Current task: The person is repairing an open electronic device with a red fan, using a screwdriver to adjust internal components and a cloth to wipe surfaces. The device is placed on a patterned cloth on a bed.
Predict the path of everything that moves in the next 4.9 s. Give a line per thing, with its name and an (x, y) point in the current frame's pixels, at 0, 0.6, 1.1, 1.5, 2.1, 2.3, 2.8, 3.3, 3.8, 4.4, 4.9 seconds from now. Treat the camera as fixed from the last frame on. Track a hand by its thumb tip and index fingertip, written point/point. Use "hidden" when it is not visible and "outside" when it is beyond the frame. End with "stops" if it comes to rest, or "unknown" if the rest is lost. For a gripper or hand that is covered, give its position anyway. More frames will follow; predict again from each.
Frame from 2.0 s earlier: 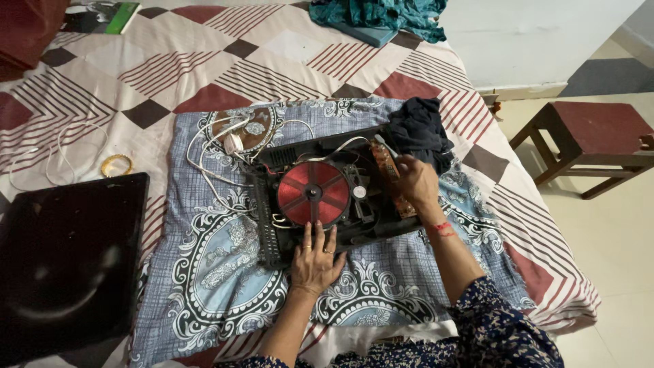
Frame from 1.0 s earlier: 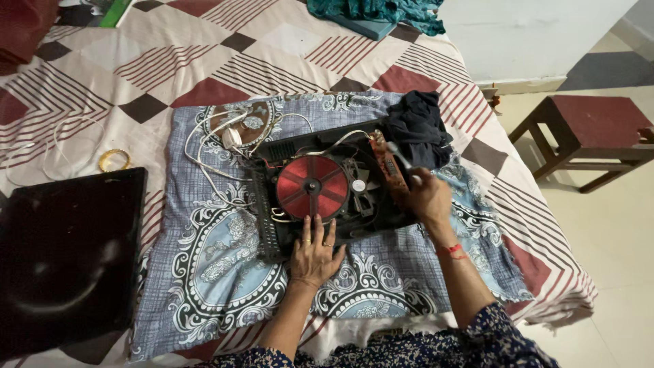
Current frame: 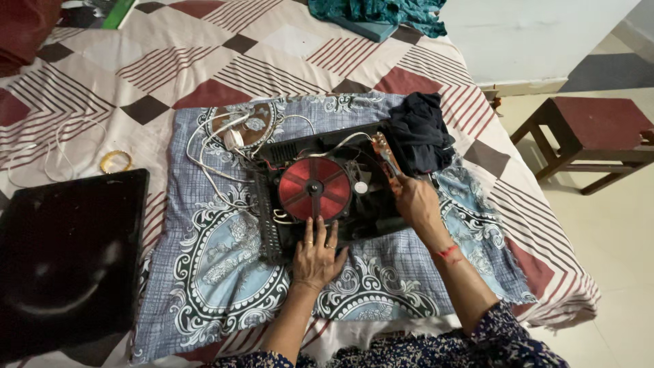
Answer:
grey toothbrush: (394, 170) (394, 157) (388, 150) (394, 152) (384, 145) (388, 152) (414, 166) (399, 171) (398, 174) (417, 202) (421, 213)
right hand: (399, 185)/(397, 173) (404, 183)/(400, 166) (395, 168)/(389, 156) (401, 165)/(397, 160) (387, 157)/(387, 154) (386, 162)/(388, 163) (419, 178)/(414, 168) (403, 189)/(402, 176) (410, 197)/(402, 182) (429, 221)/(423, 209) (431, 233)/(425, 222)

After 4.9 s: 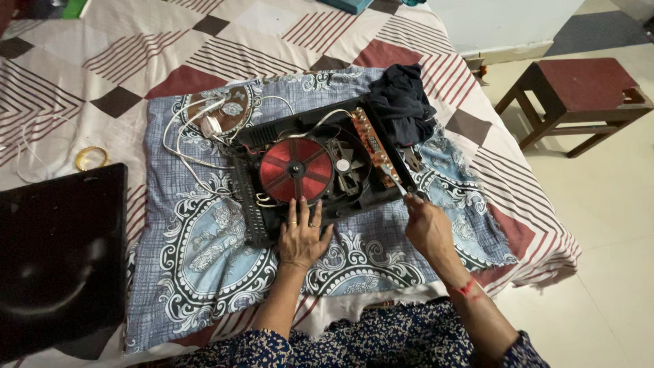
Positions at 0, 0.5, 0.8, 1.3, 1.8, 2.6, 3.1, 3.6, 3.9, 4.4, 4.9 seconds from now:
grey toothbrush: (401, 189) (404, 201) (399, 192) (407, 205) (406, 197) (407, 177) (422, 170) (420, 176) (411, 144) (400, 146) (404, 144)
right hand: (411, 208)/(405, 197) (414, 229)/(411, 210) (412, 217)/(404, 198) (409, 233)/(415, 214) (428, 219)/(417, 204) (425, 197)/(417, 187) (434, 187)/(431, 175) (435, 192)/(427, 180) (432, 153)/(424, 145) (420, 137)/(418, 136) (429, 135)/(421, 136)

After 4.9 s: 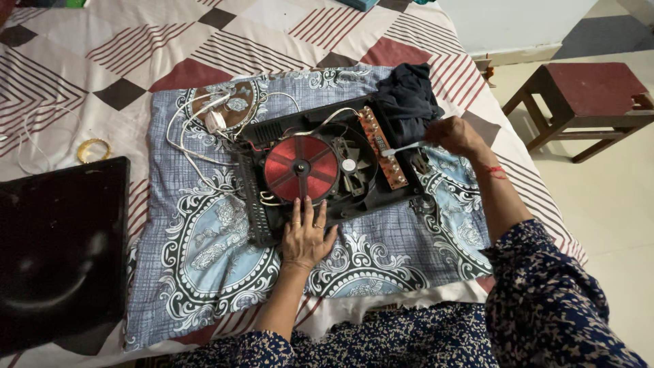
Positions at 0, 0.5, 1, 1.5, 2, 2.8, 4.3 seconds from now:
grey toothbrush: (411, 146) (407, 148) (415, 196) (389, 212) (407, 206) (386, 212) (417, 204)
right hand: (437, 138)/(428, 139) (428, 143)/(425, 138) (437, 203)/(430, 201) (413, 220)/(406, 225) (433, 221)/(418, 209) (397, 222)/(398, 224) (431, 219)/(426, 214)

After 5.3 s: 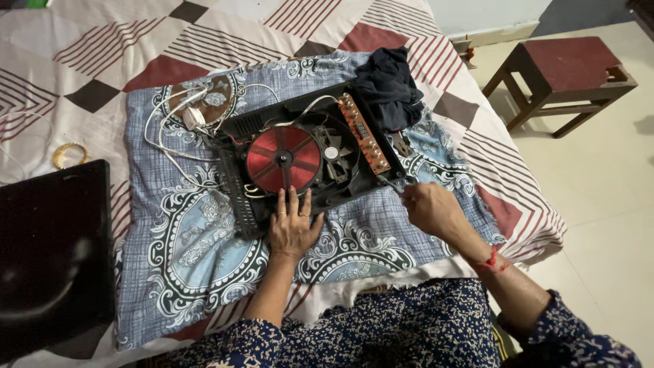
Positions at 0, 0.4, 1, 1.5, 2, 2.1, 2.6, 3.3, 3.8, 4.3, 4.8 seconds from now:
grey toothbrush: (395, 188) (374, 190) (414, 175) (409, 165) (414, 158) (406, 151) (417, 158) (421, 156) (400, 139) (400, 153) (403, 149)
right hand: (410, 201)/(407, 206) (386, 215)/(386, 204) (428, 183)/(422, 179) (421, 171)/(413, 168) (436, 151)/(428, 157) (426, 145)/(422, 149) (431, 156)/(427, 154) (440, 155)/(431, 152) (420, 149)/(412, 146) (420, 161)/(412, 160) (428, 147)/(412, 150)

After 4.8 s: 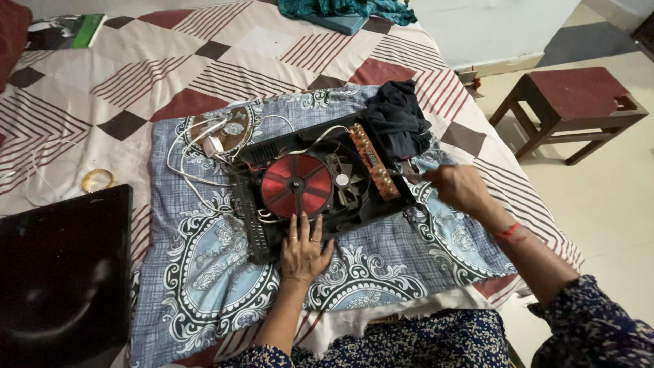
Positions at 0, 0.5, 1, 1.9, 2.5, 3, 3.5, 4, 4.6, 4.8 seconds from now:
grey toothbrush: (413, 177) (426, 139) (436, 156) (430, 202) stops
dark navy wiping cloth: (396, 119) (396, 119) (396, 119) (402, 108) (372, 176) (373, 180) (379, 175) (368, 175) (364, 175) (374, 173)
right hand: (437, 175)/(422, 177) (440, 146)/(433, 143) (438, 174)/(441, 172) (440, 74)/(450, 83) (290, 171)/(287, 157) (323, 228)/(313, 213) (323, 196)/(311, 183) (274, 186)/(268, 163) (308, 222)/(290, 207) (332, 217)/(313, 202)

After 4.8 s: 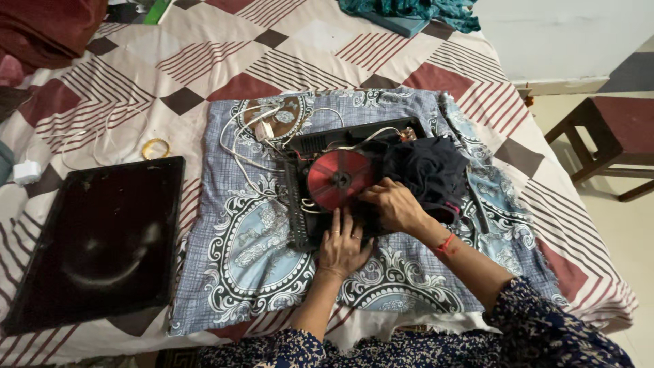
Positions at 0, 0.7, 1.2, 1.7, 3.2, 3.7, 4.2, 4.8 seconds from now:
dark navy wiping cloth: (425, 174) (454, 157) (447, 119) (471, 127) stops
left hand: (372, 240)/(358, 217) (370, 238)/(359, 211) (371, 239)/(358, 212) (366, 212)/(356, 200) (352, 174)/(346, 172) stops
right hand: (376, 213)/(358, 196) (482, 118)/(483, 107) (467, 120)/(483, 93) (435, 199)/(444, 184) stops

